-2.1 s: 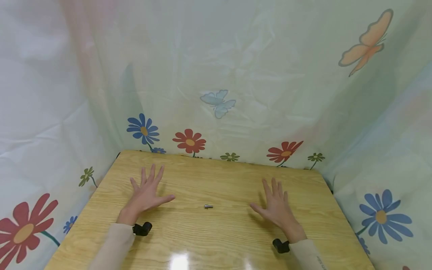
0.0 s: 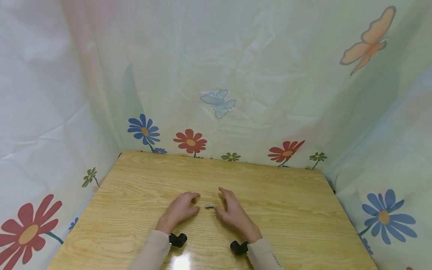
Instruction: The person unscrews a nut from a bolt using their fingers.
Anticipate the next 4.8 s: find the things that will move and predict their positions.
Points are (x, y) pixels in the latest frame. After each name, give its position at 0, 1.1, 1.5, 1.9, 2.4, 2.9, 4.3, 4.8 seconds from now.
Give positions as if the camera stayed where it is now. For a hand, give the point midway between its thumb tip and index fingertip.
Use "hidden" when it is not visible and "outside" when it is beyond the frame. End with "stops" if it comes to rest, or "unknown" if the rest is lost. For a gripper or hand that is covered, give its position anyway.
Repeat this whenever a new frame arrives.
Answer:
small silver bolt: (209, 206) (209, 207) (209, 207) (208, 207) (208, 207) (208, 204) (209, 198) (209, 196)
small silver nut: (209, 206) (209, 207) (209, 207) (208, 207) (208, 207) (209, 204) (211, 198) (211, 196)
left hand: (209, 202) (211, 206) (213, 207) (214, 208) (214, 208) (216, 205) (219, 199) (221, 196)
right hand: (226, 197) (223, 206) (223, 207) (221, 208) (220, 208) (220, 206) (222, 197) (221, 197)

